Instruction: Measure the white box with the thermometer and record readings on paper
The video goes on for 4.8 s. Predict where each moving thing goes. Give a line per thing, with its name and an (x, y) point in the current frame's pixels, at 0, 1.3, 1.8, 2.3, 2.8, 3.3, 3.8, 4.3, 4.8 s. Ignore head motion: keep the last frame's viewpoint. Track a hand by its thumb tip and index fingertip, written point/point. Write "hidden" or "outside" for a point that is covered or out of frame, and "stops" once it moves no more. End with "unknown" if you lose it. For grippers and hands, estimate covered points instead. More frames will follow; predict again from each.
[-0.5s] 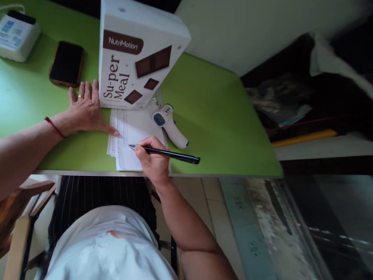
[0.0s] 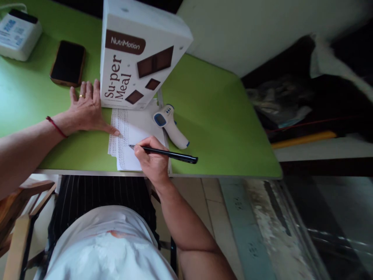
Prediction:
white Super Meal box: (139, 55) (139, 55) (132, 56) (124, 56) (138, 66) (140, 65) (141, 65) (141, 60) (134, 56)
black pen: (164, 153) (176, 155) (140, 131) stops
white and blue infrared thermometer: (170, 126) (170, 126) (165, 119) (169, 127) (144, 131) (144, 132) (144, 132) (165, 128) (167, 123)
left hand: (121, 136)/(95, 80) (123, 128)/(94, 76) unknown
right hand: (136, 145)/(138, 152) (147, 135)/(143, 136) (157, 128)/(163, 115) (159, 133)/(146, 125) (132, 136)/(127, 136) (131, 137)/(126, 135) (129, 137)/(124, 135) (146, 135)/(141, 134) (162, 132)/(167, 125)

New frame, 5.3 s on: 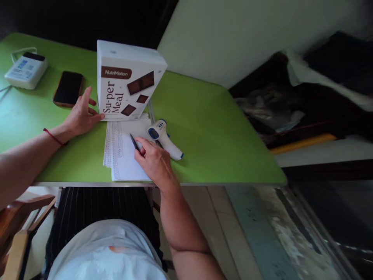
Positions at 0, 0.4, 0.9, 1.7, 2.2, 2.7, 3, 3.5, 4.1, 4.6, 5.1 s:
black pen: (138, 149) (161, 168) (158, 168) (152, 170) (153, 170) (154, 169) (156, 169) (156, 170) (160, 168) stops
right hand: (134, 150)/(131, 143) (149, 153)/(145, 150) (129, 162)/(131, 164) (126, 161)/(127, 166) (127, 162)/(128, 167) (127, 162)/(129, 166) (127, 162)/(129, 166) (128, 161)/(130, 166) stops

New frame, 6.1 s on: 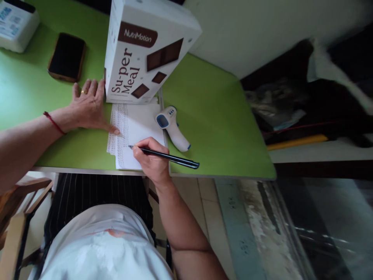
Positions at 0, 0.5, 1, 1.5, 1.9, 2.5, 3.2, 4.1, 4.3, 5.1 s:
white Super Meal box: (146, 49) (146, 49) (137, 50) (153, 41) (152, 52) (151, 53) (151, 54) (132, 37) (137, 51) (142, 47)
black pen: (164, 156) (150, 144) (144, 141) (144, 141) (144, 141) (144, 141) (144, 141) (144, 141) (144, 141) (167, 152)
white and blue infrared thermometer: (173, 128) (173, 128) (166, 121) (157, 133) (153, 130) (150, 131) (149, 130) (175, 119) (169, 119) (173, 127)
left hand: (123, 136)/(102, 79) (122, 103)/(95, 52) (117, 98)/(106, 64) (123, 97)/(115, 87) (124, 102)/(119, 88) (124, 103)/(119, 88) (123, 104)/(119, 88) (110, 95)/(101, 62) (109, 97)/(103, 63) (120, 131)/(98, 82)
right hand: (133, 147)/(134, 152) (150, 128)/(135, 125) (158, 129)/(165, 125) (143, 141)/(135, 133) (142, 136)/(134, 135) (141, 137)/(131, 133) (141, 137)/(131, 136) (169, 128)/(174, 121) (164, 128)/(170, 122) (162, 141)/(163, 133)

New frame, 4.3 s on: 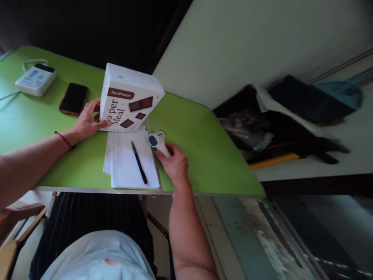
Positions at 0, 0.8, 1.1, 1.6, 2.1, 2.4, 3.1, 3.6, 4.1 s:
black pen: (139, 163) (158, 172) (160, 178) (154, 180) stops
left hand: (109, 126)/(104, 101) (118, 153)/(100, 114) (121, 159)/(99, 118) (120, 158)/(104, 118) (120, 159)/(102, 118) stops
right hand: (156, 151)/(161, 146) (152, 162)/(153, 155) (140, 168)/(133, 164) (129, 171)/(131, 177) (128, 172)/(132, 178) (130, 170)/(133, 177) stops

